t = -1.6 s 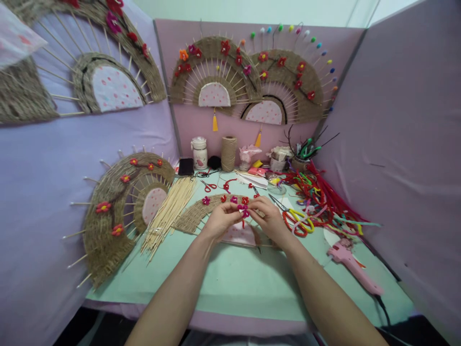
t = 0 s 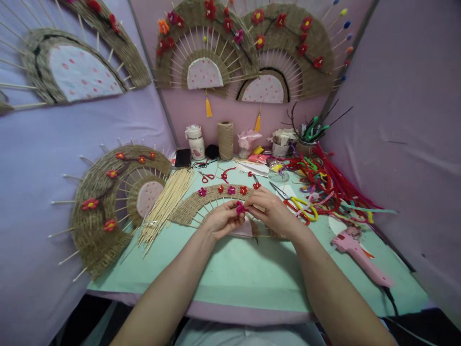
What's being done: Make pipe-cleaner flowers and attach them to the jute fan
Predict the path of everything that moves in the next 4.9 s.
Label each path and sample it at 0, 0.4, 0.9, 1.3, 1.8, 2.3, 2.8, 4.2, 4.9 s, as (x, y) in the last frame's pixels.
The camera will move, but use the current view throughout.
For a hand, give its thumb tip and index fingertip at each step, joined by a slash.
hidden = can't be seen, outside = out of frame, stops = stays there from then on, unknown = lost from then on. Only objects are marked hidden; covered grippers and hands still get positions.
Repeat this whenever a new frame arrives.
magenta pipe-cleaner flower: (240, 208) (234, 203) (236, 202) (230, 198) (230, 200) (233, 203) (236, 207) (233, 205) (240, 208)
left hand: (244, 214)/(242, 205) (237, 201)/(232, 198) (235, 200)/(232, 198) (233, 200)/(229, 195) (235, 201)/(232, 198) (236, 202)/(233, 200) (238, 203)/(235, 201) (236, 203)/(235, 200) (241, 205)/(240, 204)
right hand: (247, 208)/(244, 212) (242, 204)/(237, 204) (237, 203)/(234, 203) (239, 203)/(237, 194) (239, 205)/(233, 201) (240, 205)/(235, 203) (242, 203)/(241, 207) (243, 202)/(239, 197) (242, 203)/(248, 210)

